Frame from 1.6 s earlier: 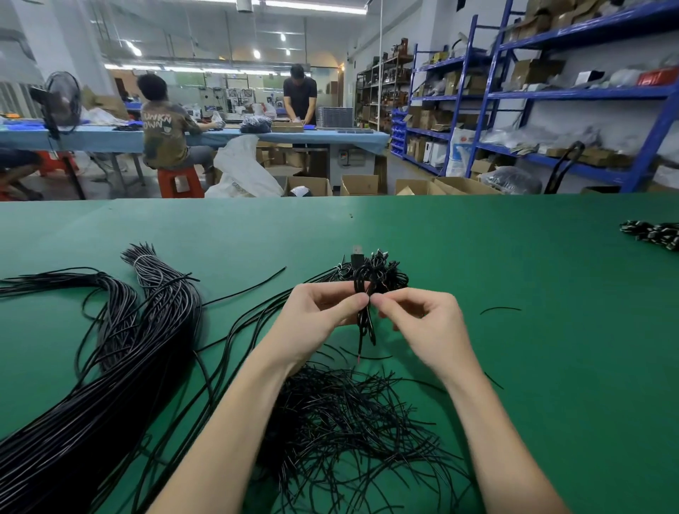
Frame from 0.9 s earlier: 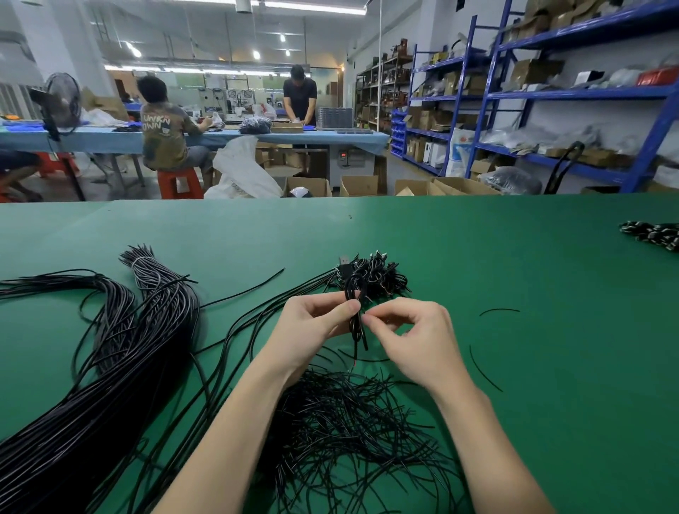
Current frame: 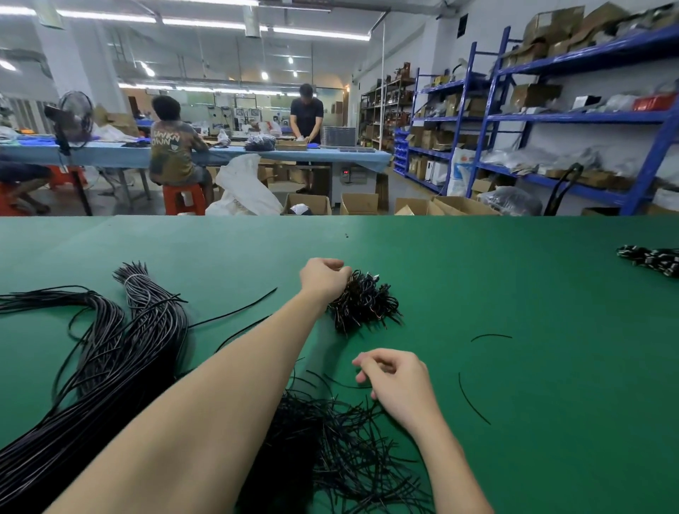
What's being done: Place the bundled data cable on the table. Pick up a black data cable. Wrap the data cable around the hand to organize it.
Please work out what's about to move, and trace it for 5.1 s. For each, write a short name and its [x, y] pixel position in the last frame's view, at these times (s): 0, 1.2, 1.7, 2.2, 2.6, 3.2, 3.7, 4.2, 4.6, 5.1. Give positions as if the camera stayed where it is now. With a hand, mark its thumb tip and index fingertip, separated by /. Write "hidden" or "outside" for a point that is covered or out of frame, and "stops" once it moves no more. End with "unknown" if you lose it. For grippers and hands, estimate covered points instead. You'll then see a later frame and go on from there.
black USB data cable: hidden [193, 374] [179, 413] [192, 309] [260, 323] [284, 357] [275, 342] [297, 364] [302, 347] [282, 334]
right hand: [360, 355]/[352, 364] [216, 346]/[206, 351] [199, 384]/[189, 390] [253, 271]/[243, 272] [343, 350]/[341, 358] [342, 335]/[359, 346] [305, 324]/[295, 350] [344, 371]/[359, 382] [327, 311]/[323, 321] [313, 363]/[333, 392]

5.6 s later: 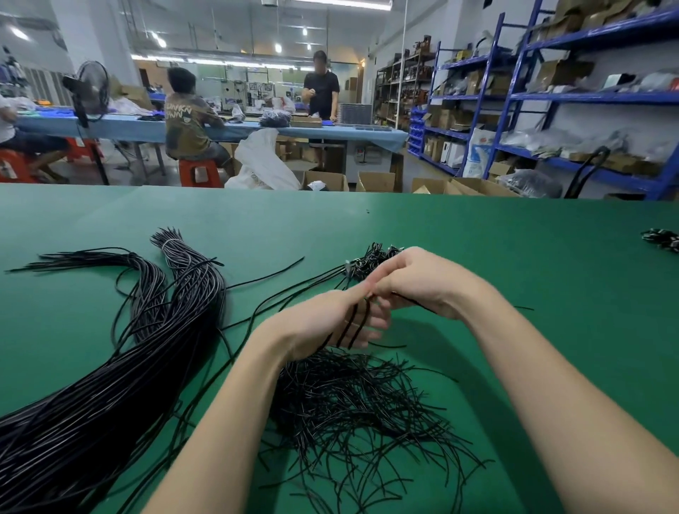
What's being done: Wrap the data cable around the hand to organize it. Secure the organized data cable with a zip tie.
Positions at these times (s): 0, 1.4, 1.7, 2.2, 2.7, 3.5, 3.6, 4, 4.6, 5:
black USB data cable: [354, 323] [369, 325] [369, 328] [376, 316] [382, 305] [379, 307] [377, 304] [351, 294] [359, 290] [358, 286]
left hand: [372, 279]/[392, 319] [404, 323]/[419, 336] [399, 318]/[415, 335] [391, 301]/[394, 318] [380, 282]/[393, 298] [383, 288]/[404, 284] [383, 289]/[402, 285] [353, 274]/[366, 280] [359, 270]/[379, 276] [367, 272]/[379, 281]
right hand: [383, 295]/[366, 296] [339, 287]/[341, 294] [357, 281]/[358, 296] [370, 266]/[378, 292] [381, 263]/[380, 272] [371, 264]/[362, 272] [372, 264]/[362, 274] [359, 293]/[367, 318] [367, 283]/[372, 281] [362, 289]/[357, 284]

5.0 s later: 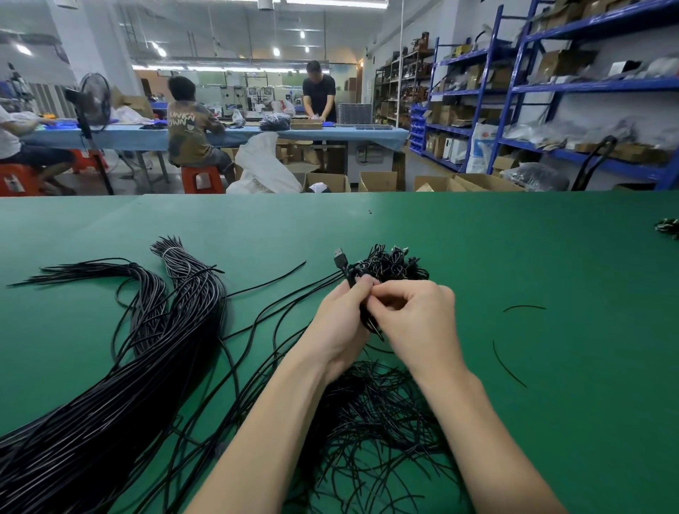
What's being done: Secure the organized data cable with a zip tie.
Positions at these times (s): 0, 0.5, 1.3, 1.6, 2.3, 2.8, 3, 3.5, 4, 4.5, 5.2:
black USB data cable: [361, 291] [369, 281] [384, 313] [352, 295] [348, 299] [343, 297] [342, 297] [341, 299] [356, 300] [365, 300] [374, 299]
black twist tie: hidden hidden hidden hidden hidden hidden [371, 364] [379, 336] [374, 290] [375, 294] [380, 301]
left hand: [370, 276]/[382, 285] [383, 285]/[401, 301] [397, 303]/[389, 303] [358, 280]/[354, 280] [354, 278]/[348, 280] [355, 280]/[354, 280] [355, 282]/[356, 283] [353, 282]/[355, 284] [363, 288]/[364, 286] [373, 291]/[374, 291] [374, 287]/[373, 285]
right hand: [365, 294]/[359, 289] [356, 277]/[365, 295] [384, 279]/[386, 290] [349, 322]/[358, 340] [353, 343]/[349, 345] [365, 392]/[374, 378] [371, 375]/[373, 371] [381, 339]/[382, 344] [382, 288]/[373, 275] [378, 293]/[374, 285] [383, 308]/[377, 310]

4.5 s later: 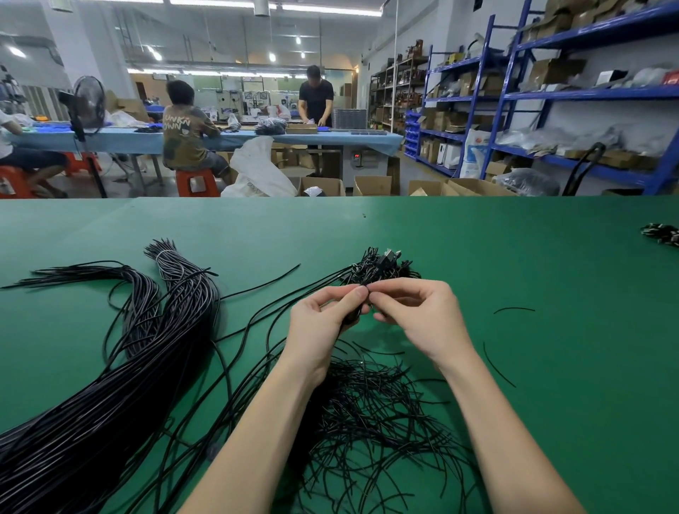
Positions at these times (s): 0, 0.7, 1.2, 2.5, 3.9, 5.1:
black USB data cable: [358, 302] [366, 300] [390, 332] [370, 317] [373, 304] [372, 310]
black twist tie: [367, 296] [372, 302] [386, 333] [375, 303] [372, 291] [372, 296]
left hand: [365, 293]/[366, 292] [366, 288]/[365, 287] [387, 328]/[394, 330] [371, 307]/[372, 304] [373, 296]/[371, 300] [372, 304]/[369, 294]
right hand: [370, 295]/[366, 287] [375, 309]/[369, 311] [389, 334]/[375, 338] [382, 301]/[377, 302] [379, 289]/[375, 290] [375, 291]/[374, 289]

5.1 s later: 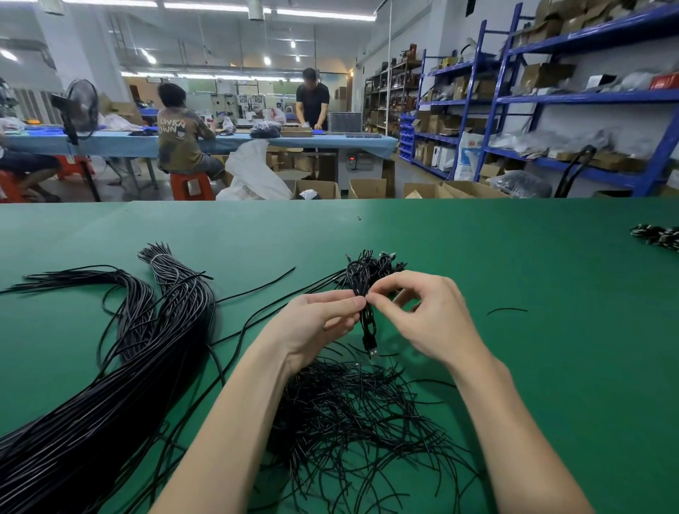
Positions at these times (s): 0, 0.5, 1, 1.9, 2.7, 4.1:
black USB data cable: [366, 313] [377, 296] [362, 307] [366, 310] [358, 313] [349, 310]
black twist tie: [366, 299] [379, 295] [365, 299] [369, 302] [363, 305] [353, 301]
right hand: [368, 294]/[367, 292] [385, 294]/[383, 298] [368, 299]/[368, 296] [372, 300]/[372, 301] [365, 310]/[366, 301] [356, 300]/[355, 298]

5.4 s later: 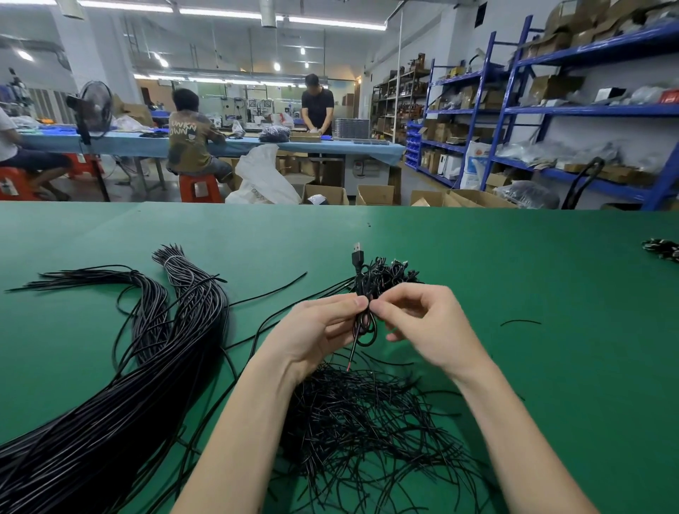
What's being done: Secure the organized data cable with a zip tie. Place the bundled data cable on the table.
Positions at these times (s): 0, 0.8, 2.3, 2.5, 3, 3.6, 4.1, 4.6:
black USB data cable: [364, 309] [356, 290] [353, 302] [355, 303] [363, 298] hidden hidden hidden
black twist tie: [368, 303] [357, 301] [357, 313] [359, 314] hidden hidden hidden hidden
left hand: [368, 305]/[372, 300] [362, 290]/[355, 282] [351, 310]/[352, 306] [351, 312]/[354, 307] [340, 303]/[339, 303] [338, 301]/[341, 305] [337, 302]/[340, 305] [348, 306]/[352, 313]
right hand: [368, 305]/[373, 312] [351, 304]/[358, 296] [353, 325]/[361, 310] [356, 325]/[364, 313] [366, 307]/[364, 296] [351, 294]/[358, 277] stops

